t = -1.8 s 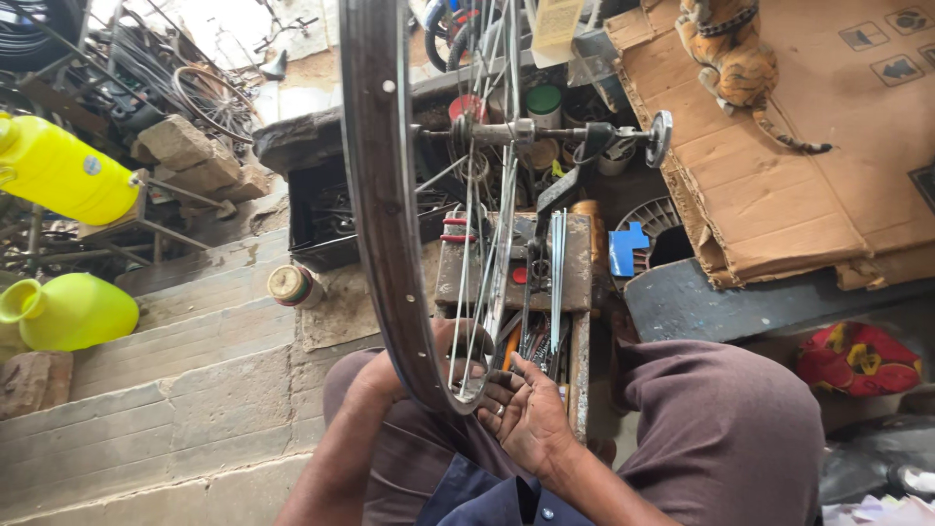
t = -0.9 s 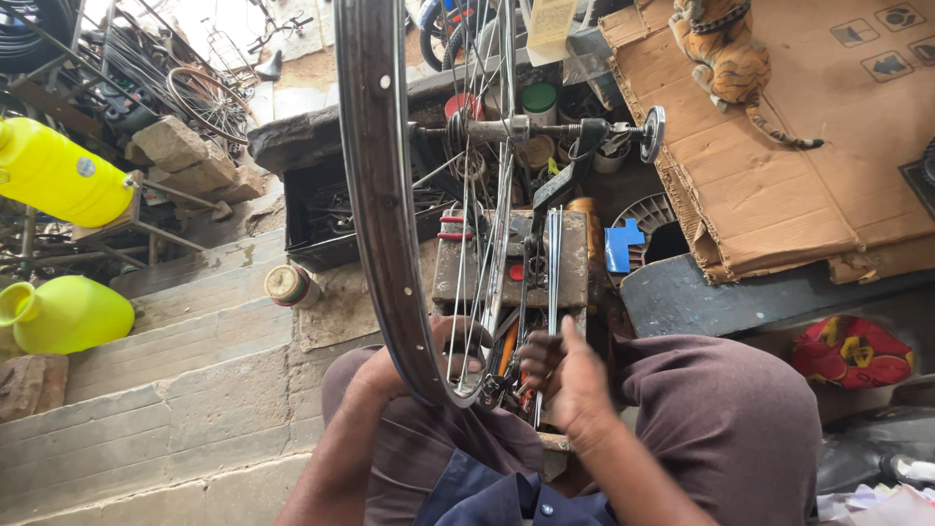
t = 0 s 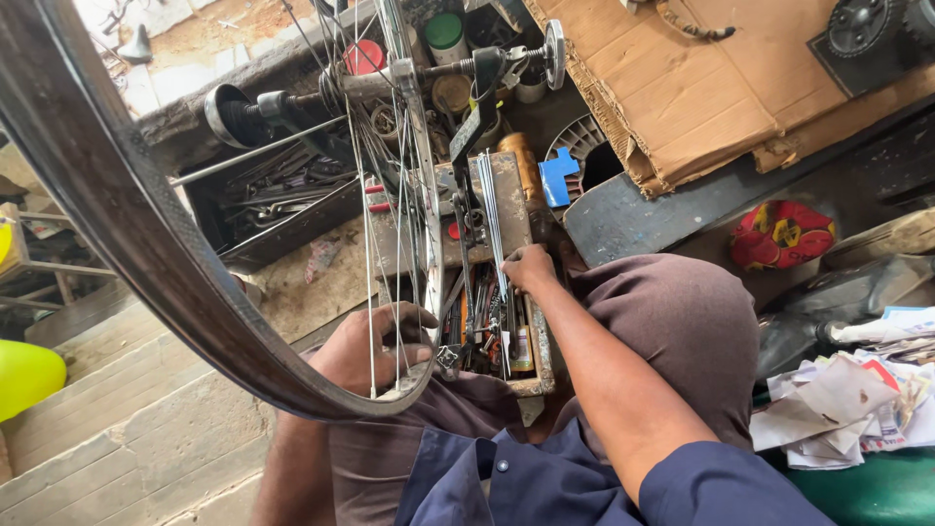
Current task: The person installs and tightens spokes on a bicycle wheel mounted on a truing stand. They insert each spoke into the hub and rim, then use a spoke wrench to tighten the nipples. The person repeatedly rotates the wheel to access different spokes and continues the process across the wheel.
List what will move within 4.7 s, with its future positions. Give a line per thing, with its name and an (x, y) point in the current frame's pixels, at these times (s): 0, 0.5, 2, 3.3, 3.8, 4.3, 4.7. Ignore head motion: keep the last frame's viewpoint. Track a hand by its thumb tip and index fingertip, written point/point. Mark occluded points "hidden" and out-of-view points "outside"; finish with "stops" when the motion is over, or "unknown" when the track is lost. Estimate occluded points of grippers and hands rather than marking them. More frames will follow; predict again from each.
bicycle wheel with metal rim: (321, 117) (327, 101) (317, 119) (321, 175) (333, 148) (340, 113) (327, 104)
thin steel spoke: (495, 234) (525, 147) hidden hidden hidden (527, 53) (526, 52)
left hand: (435, 352)/(428, 328) (429, 348)/(417, 326) (411, 355)/(411, 329) (396, 353)/(396, 330) (391, 341)/(392, 330) (407, 360)/(405, 336) (399, 346)/(400, 332)
right hand: (492, 258)/(499, 262) (501, 217)/(507, 219) outside/(527, 6) unknown

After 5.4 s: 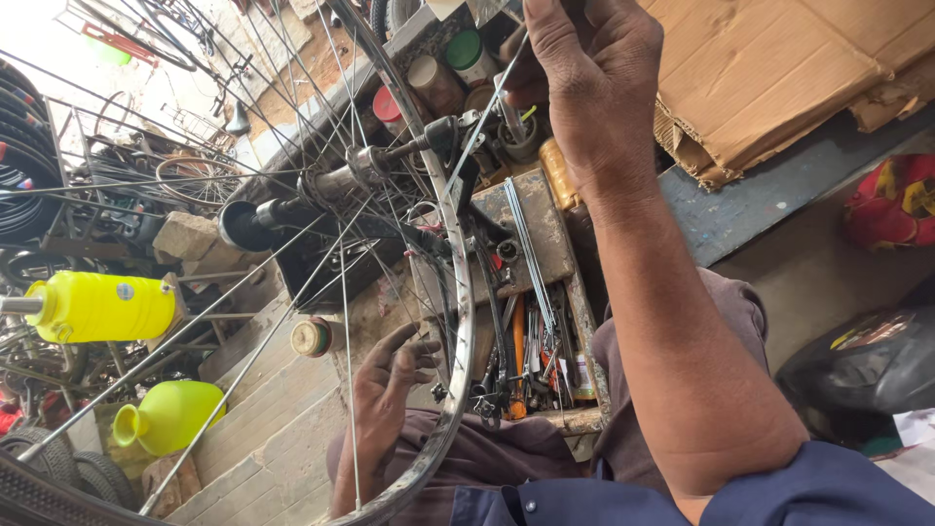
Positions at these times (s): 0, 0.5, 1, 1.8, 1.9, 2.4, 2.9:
thin steel spoke: (488, 110) (480, 136) (463, 98) (470, 89) (457, 99) (434, 103) (410, 127)
left hand: (407, 348)/(412, 321) (446, 370)/(436, 341) (449, 366)/(441, 341) (458, 363)/(453, 342) (456, 366)/(452, 344) (399, 348)/(403, 330) (274, 245)/(290, 247)
right hand: outside/(521, 17) outside/(533, 23) outside (525, 17)/(529, 20) (513, 36)/(510, 43) (452, 86)/(456, 83) (450, 97)/(460, 81)

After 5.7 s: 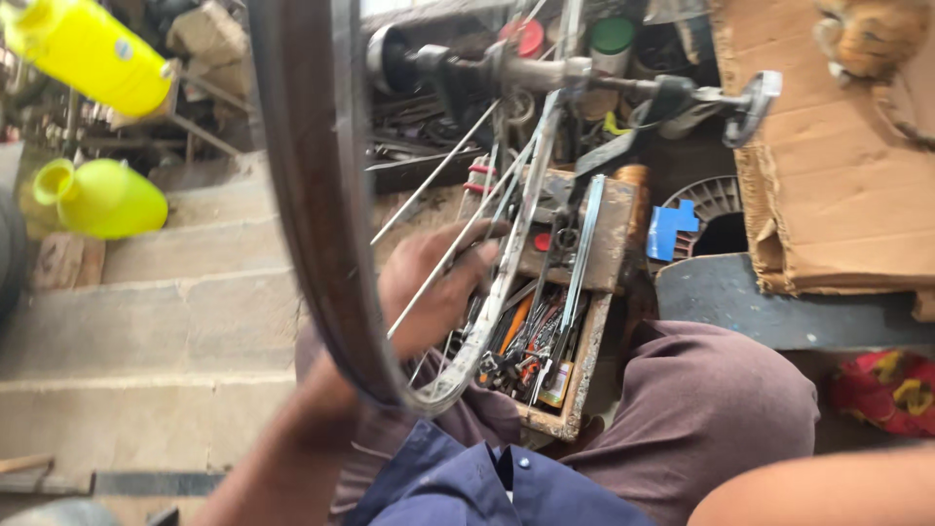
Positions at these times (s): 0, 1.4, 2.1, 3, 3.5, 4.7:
bicycle wheel with metal rim: (438, 117) (463, 97) (455, 122) (434, 133) stops
thin steel spoke: hidden (508, 194) (454, 210) (479, 212) (481, 230) hidden
left hand: (486, 248)/(492, 231) (445, 271)/(452, 282) (441, 266)/(427, 265) (448, 282)/(456, 283) (464, 299)/(464, 303) (478, 287)/(462, 321)
right hand: outside (530, 216)/(535, 197) (478, 173)/(459, 195) (484, 169)/(483, 195) (498, 220)/(510, 227) (565, 287)/(564, 272)

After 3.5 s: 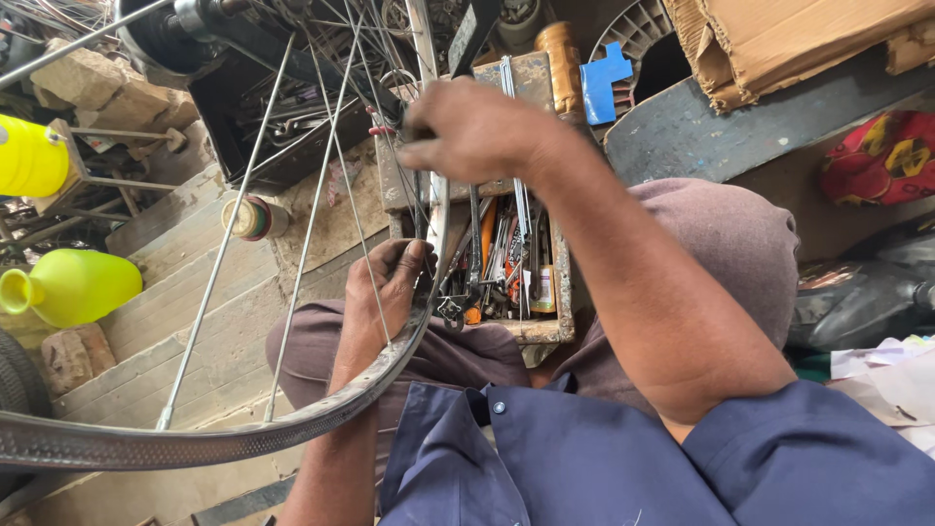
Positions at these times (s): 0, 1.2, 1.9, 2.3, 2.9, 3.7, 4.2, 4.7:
bicycle wheel with metal rim: (299, 88) (295, 87) (294, 35) (287, 21) (284, 18) (302, 23) stops
thin steel spoke: hidden (515, 127) outside outside outside (526, 124) (357, 195) hidden
left hand: (417, 245)/(423, 247) (419, 229)/(426, 267) (403, 233)/(418, 261) (364, 247)/(379, 246) (286, 241)/(327, 236) (298, 244)/(343, 236) (227, 196)/(257, 196) (101, 204)/(125, 189)
right hand: (406, 152)/(426, 153) (527, 186)/(521, 171) (560, 32)/outside outside outside (490, 141)/(491, 120) (424, 206)/(430, 191) (409, 230)/(424, 214)

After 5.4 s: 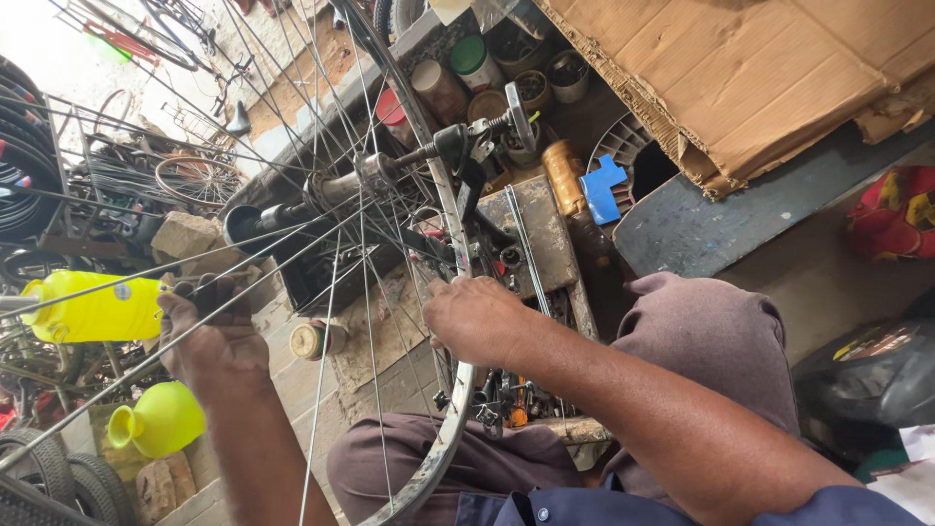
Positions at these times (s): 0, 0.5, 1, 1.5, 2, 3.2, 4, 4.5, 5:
bicycle wheel with metal rim: (336, 193) (336, 193) (335, 194) (336, 190) (337, 186) (339, 193) (345, 211) (345, 222) (344, 220)
thin steel spoke: hidden hidden hidden (350, 199) (410, 182) hidden hidden hidden hidden
left hand: (156, 291)/(172, 278) (148, 274)/(174, 266) (159, 267)/(185, 259) (188, 223)/(206, 224) (229, 220)/(212, 199) (244, 459)/(242, 414) (433, 375)/(463, 360) (423, 404)/(447, 403) (415, 422)/(428, 416)
right hand: (437, 351)/(454, 329) (436, 356)/(454, 334) (439, 357)/(453, 335) (425, 183)/(420, 186) (531, 158)/(519, 166) (432, 228)/(441, 224) (453, 232)/(464, 220) (474, 233)/(483, 216) (477, 302)/(479, 291)

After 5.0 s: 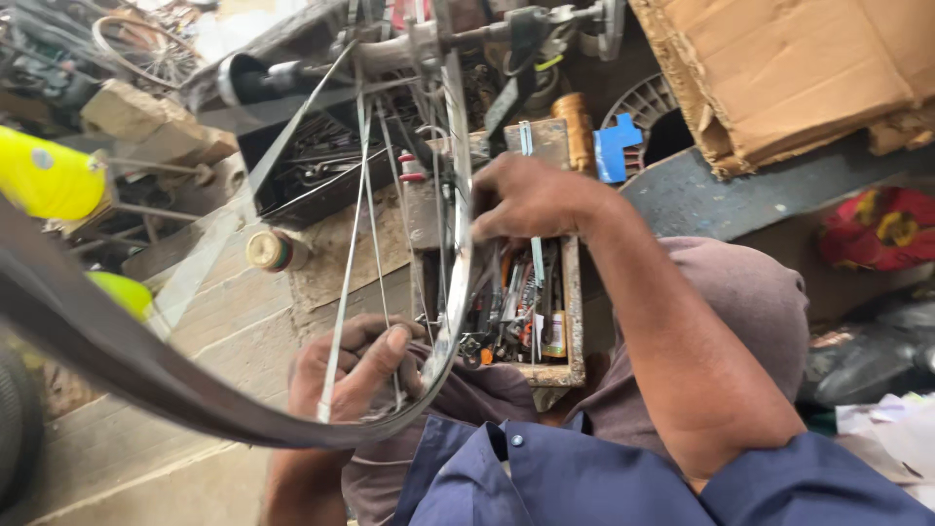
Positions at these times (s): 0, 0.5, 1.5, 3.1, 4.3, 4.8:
bicycle wheel with metal rim: (358, 110) (347, 162) (349, 181) (396, 194) (567, 91) (567, 91)
left hand: (400, 337)/(409, 336) (432, 282)/(444, 270) (425, 282)/(459, 298) (437, 299)/(452, 288) (368, 420)/(376, 429) (429, 399)/(419, 400)
right hand: (477, 232)/(479, 223) (437, 201)/(442, 227) (444, 202)/(448, 233) (522, 122)/(527, 132) unknown

